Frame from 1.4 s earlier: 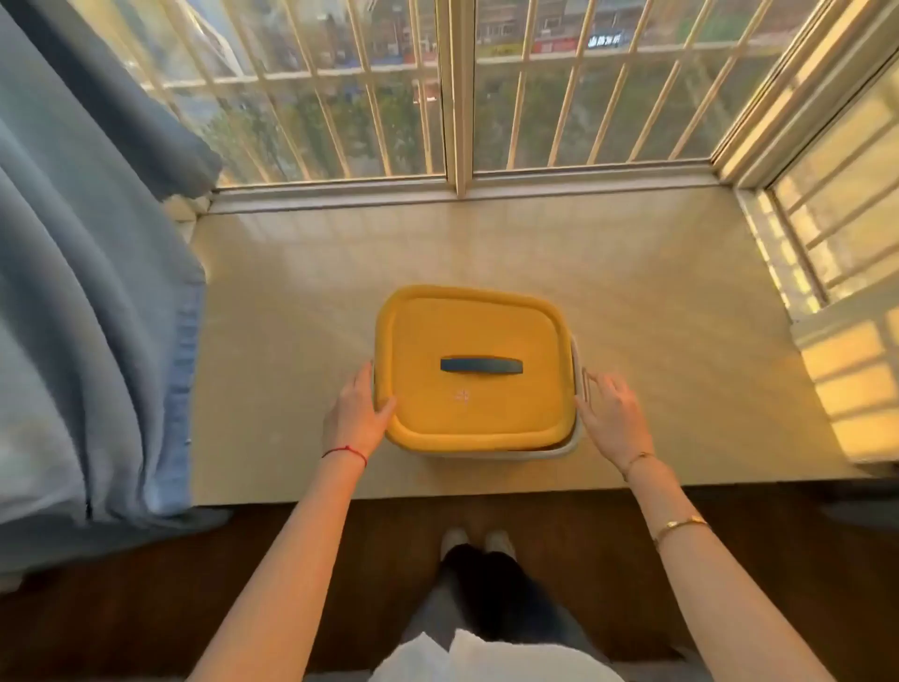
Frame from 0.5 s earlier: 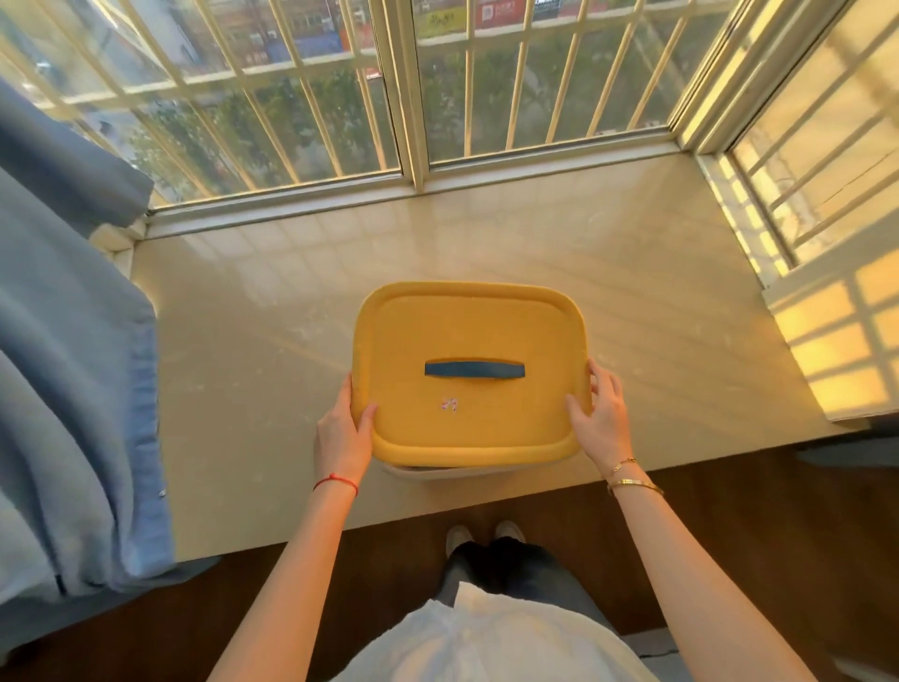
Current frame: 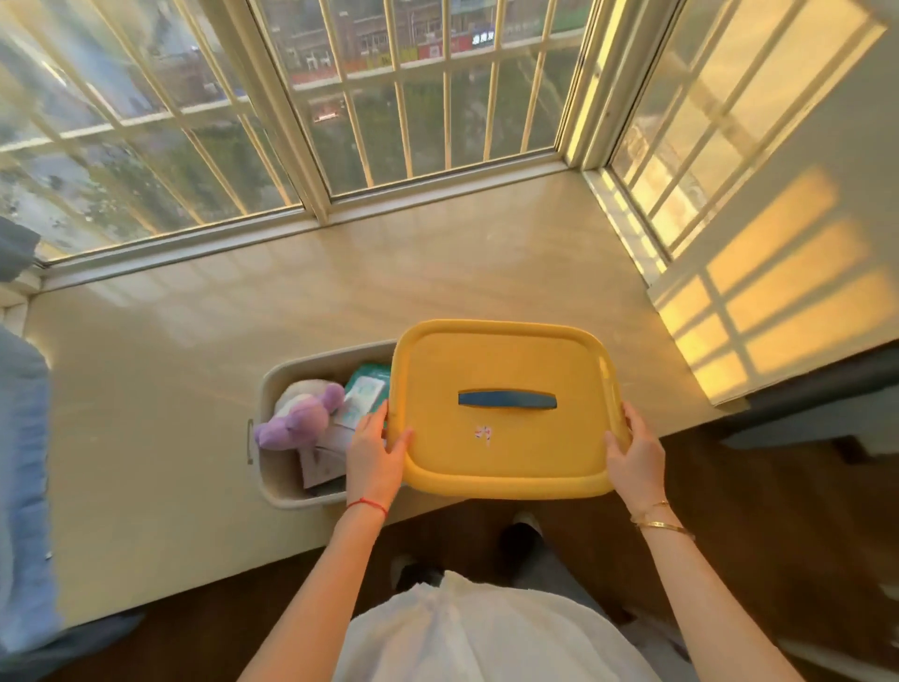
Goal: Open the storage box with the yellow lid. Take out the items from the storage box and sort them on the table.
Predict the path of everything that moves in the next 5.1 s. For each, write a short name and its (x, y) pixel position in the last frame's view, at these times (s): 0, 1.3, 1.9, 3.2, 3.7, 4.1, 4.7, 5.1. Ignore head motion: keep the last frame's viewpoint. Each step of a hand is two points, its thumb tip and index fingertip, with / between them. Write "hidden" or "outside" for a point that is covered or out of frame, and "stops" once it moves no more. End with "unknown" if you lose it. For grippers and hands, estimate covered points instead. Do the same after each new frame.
yellow lid with blue handle: (507, 406) (560, 412) (572, 407) stops
purple plush bear: (301, 415) (301, 415) (301, 415) (292, 412) (238, 395) (35, 402) (61, 398) (77, 398)
teal and white wet wipes pack: (358, 404) (358, 404) (358, 404) (359, 397) (324, 377) (178, 391) (140, 386) (156, 391)
left hand: (412, 428)/(386, 401) (511, 419)/(497, 401) (292, 480)/(285, 458) (275, 417)/(259, 424) (191, 425)/(205, 429) outside (30, 424)/(19, 424) (53, 430)/(35, 425)
right hand: (606, 433)/(625, 403) (643, 413)/(645, 389) (485, 445)/(485, 413) (342, 407)/(381, 362) (315, 386)/(348, 337) (168, 398)/(205, 345) (131, 387)/(161, 350) (151, 395)/(182, 358)

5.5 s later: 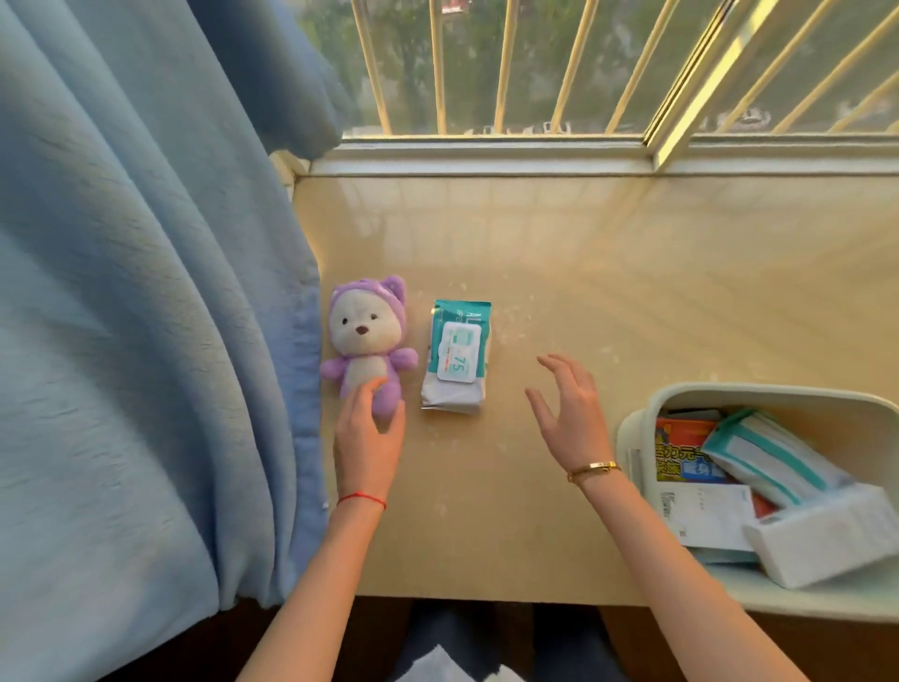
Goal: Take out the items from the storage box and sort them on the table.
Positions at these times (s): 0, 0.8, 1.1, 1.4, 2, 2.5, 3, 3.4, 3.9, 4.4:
teal and white wet wipes pack: (773, 458) (773, 458) (765, 459) (770, 458) (846, 464) (597, 484) (466, 459) (456, 358) stops
small white and blue box: (707, 516) (707, 516) (721, 522) (726, 516) (729, 483) (468, 498) (356, 497) (373, 487) (365, 494) (365, 494)
left hand: (399, 407)/(384, 385) (737, 504)/(717, 452) (719, 525)/(696, 476) (736, 517)/(701, 474) (731, 477)/(691, 451) (459, 491)/(438, 471) (347, 493)/(335, 477) (361, 481)/(353, 477) (346, 485)/(330, 466) (498, 514)/(491, 480)
right hand: (531, 389)/(540, 358) (812, 477)/(828, 435) (780, 478)/(791, 440) (780, 481)/(801, 449) (852, 474)/(892, 458) (600, 478)/(626, 467) (461, 451)/(485, 448) (448, 349)/(472, 346) (477, 392)/(499, 367) (682, 521)/(694, 489)

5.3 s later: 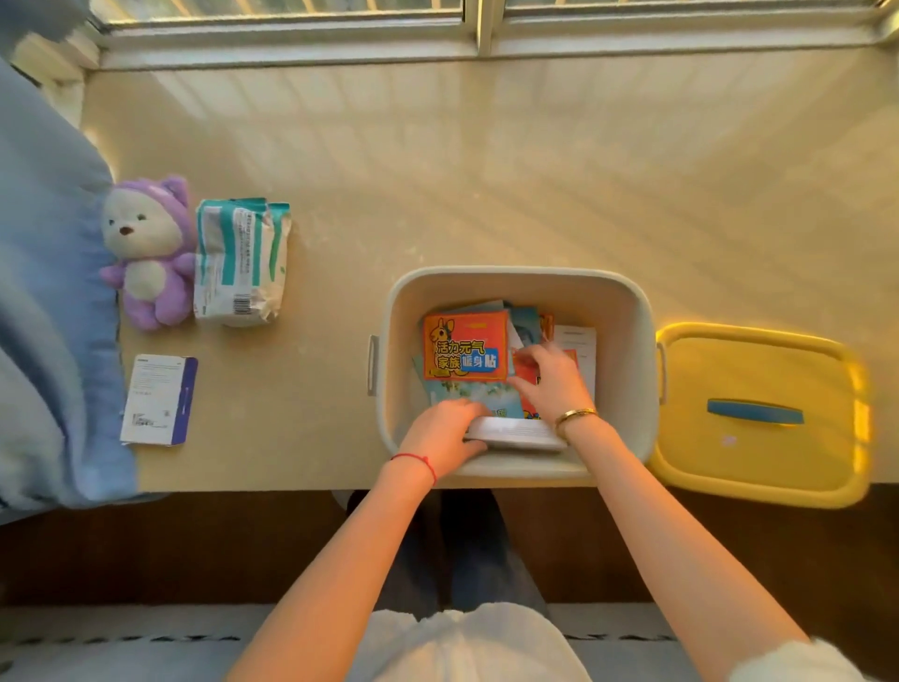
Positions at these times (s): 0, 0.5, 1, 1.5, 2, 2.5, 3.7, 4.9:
long white box: (514, 433) (482, 416) (348, 350) (160, 376) (215, 399) (240, 400) stops
orange heat patch packet: (466, 347) (478, 343) (498, 353) (302, 366) (317, 394) (312, 401) stops
blue booklet with island picture: (473, 387) (487, 380) (512, 367) (282, 384) (291, 405) (314, 354) (331, 262) (339, 263)
left hand: (488, 443)/(490, 410) (450, 419)/(455, 395) (323, 398)/(312, 369) (120, 414)/(122, 393) (183, 428)/(186, 416) (215, 423)/(214, 411) (202, 419)/(198, 403) (437, 356)/(434, 336)
right hand: (506, 380)/(516, 356) (524, 360)/(528, 356) (551, 345)/(554, 341) (327, 361)/(321, 356) (317, 392)/(310, 394) (322, 377)/(330, 362) (344, 264)/(364, 248) (538, 402)/(572, 374)

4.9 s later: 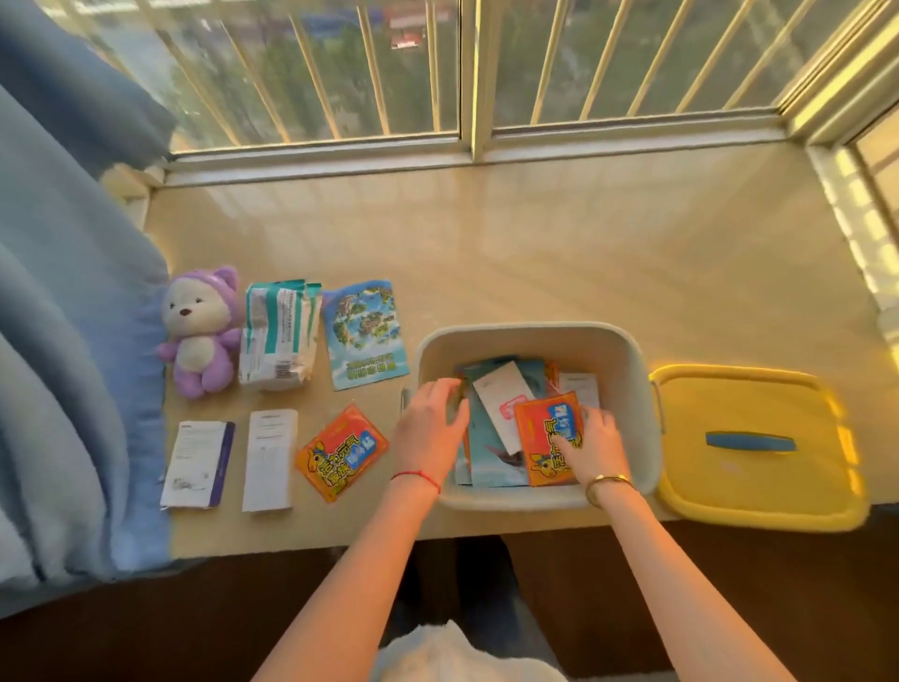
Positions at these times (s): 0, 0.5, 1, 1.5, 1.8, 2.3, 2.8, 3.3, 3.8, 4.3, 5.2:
white and blue box with red stamp: (506, 404) (507, 396) (517, 387) (314, 384) (200, 442) (187, 456) stops
orange heat patch packet: (549, 439) (553, 440) (580, 401) (428, 386) (331, 429) (338, 443) (326, 452) stops
blue booklet with dragon picture: (499, 443) (499, 443) (499, 443) (499, 443) (499, 443) (499, 443) (499, 443) (499, 443) (499, 443) (509, 421) (473, 387)
orange heat patch packet: hidden hidden hidden hidden (555, 392) (555, 392) (555, 392) (555, 392) (555, 392) (556, 390) (567, 375)
left hand: (465, 399)/(460, 382) (519, 408)/(488, 400) (520, 393)/(493, 374) (308, 391)/(274, 367) (187, 449)/(160, 428) (167, 464)/(156, 447) (161, 455)/(156, 435) (382, 416)/(383, 393) (492, 416)/(470, 392) (492, 431)/(457, 413) (447, 395)/(431, 378)
right hand: (553, 440)/(580, 413) (556, 435)/(578, 420) (585, 391)/(598, 387) (434, 370)/(441, 365) (331, 415)/(337, 409) (335, 437)/(350, 430) (321, 443)/(337, 415) (523, 426)/(541, 402) (558, 409)/(566, 393) (557, 409)/(565, 389) (618, 374)/(608, 360)

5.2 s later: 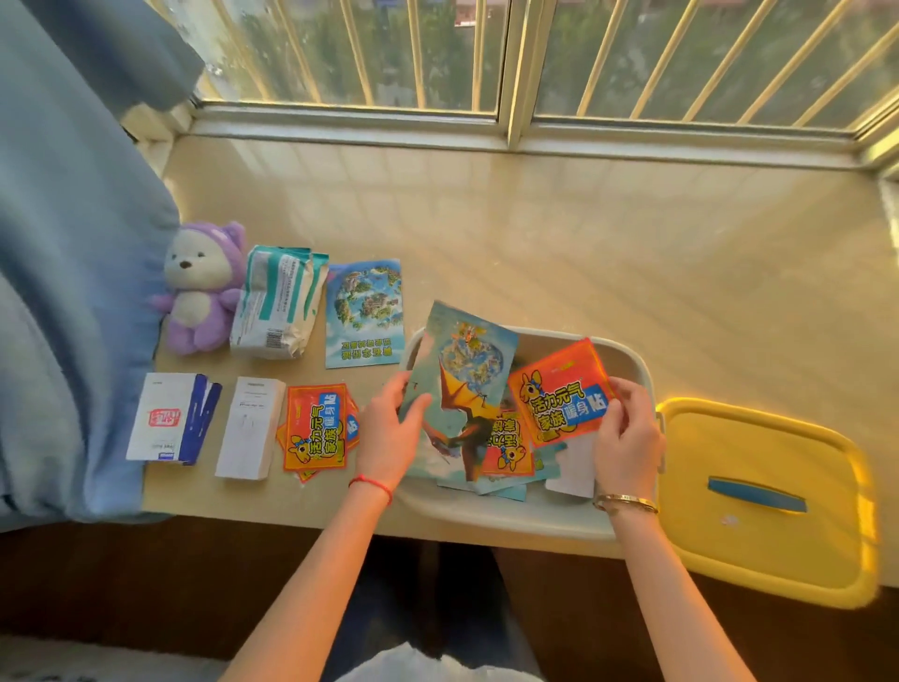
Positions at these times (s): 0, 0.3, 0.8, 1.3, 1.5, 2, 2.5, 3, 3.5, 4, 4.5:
blue booklet with dragon picture: (458, 389) (341, 361) (292, 315) (366, 315) stops
orange heat patch packet: (562, 392) (438, 397) (314, 430) (320, 423) stops
orange heat patch packet: (503, 447) (503, 447) (503, 447) (503, 447) (503, 447) (503, 447) (503, 447) (493, 444) (490, 441) (381, 364) (291, 401)
blue island booklet with red label: hidden hidden (497, 389) (497, 389) (497, 389) (497, 389) (497, 389) (502, 394) (509, 392) (491, 333) (344, 301)
left hand: (427, 394)/(415, 372) (298, 373)/(295, 354) (252, 321)/(250, 306) (320, 314)/(323, 297) (315, 316)/(311, 283) (271, 330)/(275, 307) (436, 407)/(438, 381) (482, 430)/(476, 405) (463, 411)/(465, 408) (332, 353)/(342, 339) (244, 396)/(250, 384)
right hand: (618, 401)/(610, 384) (503, 377)/(483, 362) (344, 393)/(332, 391) (334, 394)/(349, 375) (326, 387)/(343, 362) (363, 382)/(380, 349) (547, 435)/(567, 410) (532, 409)/(538, 397) (558, 397)/(556, 391) (543, 322)/(547, 311) (373, 285)/(379, 281)

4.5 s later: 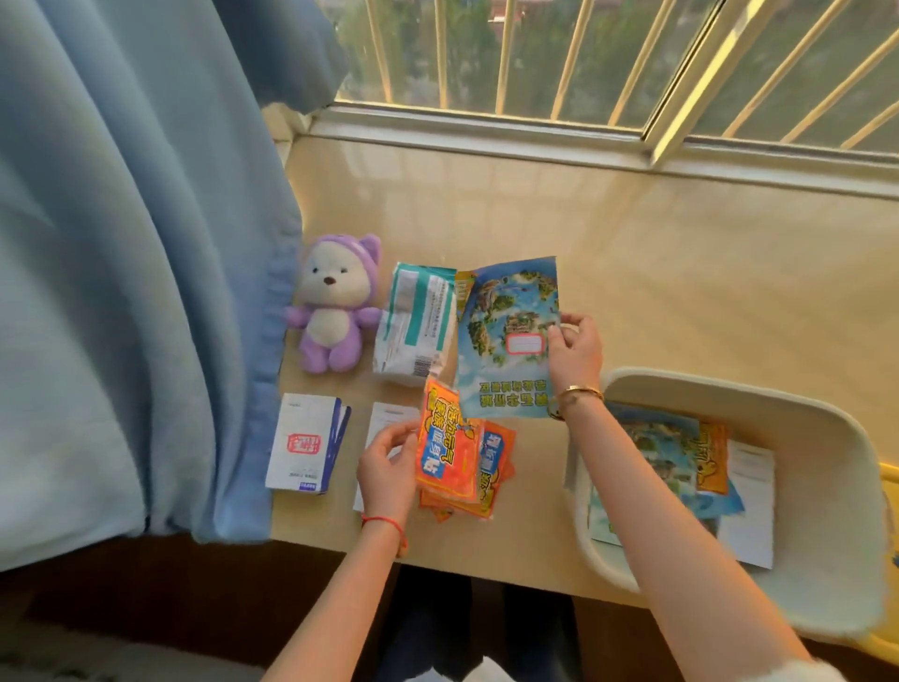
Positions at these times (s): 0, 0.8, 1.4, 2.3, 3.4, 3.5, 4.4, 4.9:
orange heat patch packet: (448, 442) (468, 462) stops
blue booklet with island picture: (653, 464) (653, 464) (653, 464) (653, 483) (661, 491) (664, 485) (677, 368) (492, 321)
orange heat patch packet: (712, 457) (712, 457) (712, 457) (710, 457) (763, 491) (766, 494) (859, 394) (623, 354)
left hand: (413, 437)/(420, 425) (435, 469)/(431, 453) (630, 484)/(626, 454) (628, 483)/(595, 456) (668, 502)/(637, 469) (672, 506)/(637, 466) (648, 413)/(612, 346) (473, 343)/(460, 299)
right hand: (554, 326)/(557, 321) (530, 339)/(551, 325) (741, 484)/(752, 457) (711, 446)/(719, 440) (793, 482)/(802, 468) (793, 483)/(801, 470) outside (664, 344)/(681, 331)

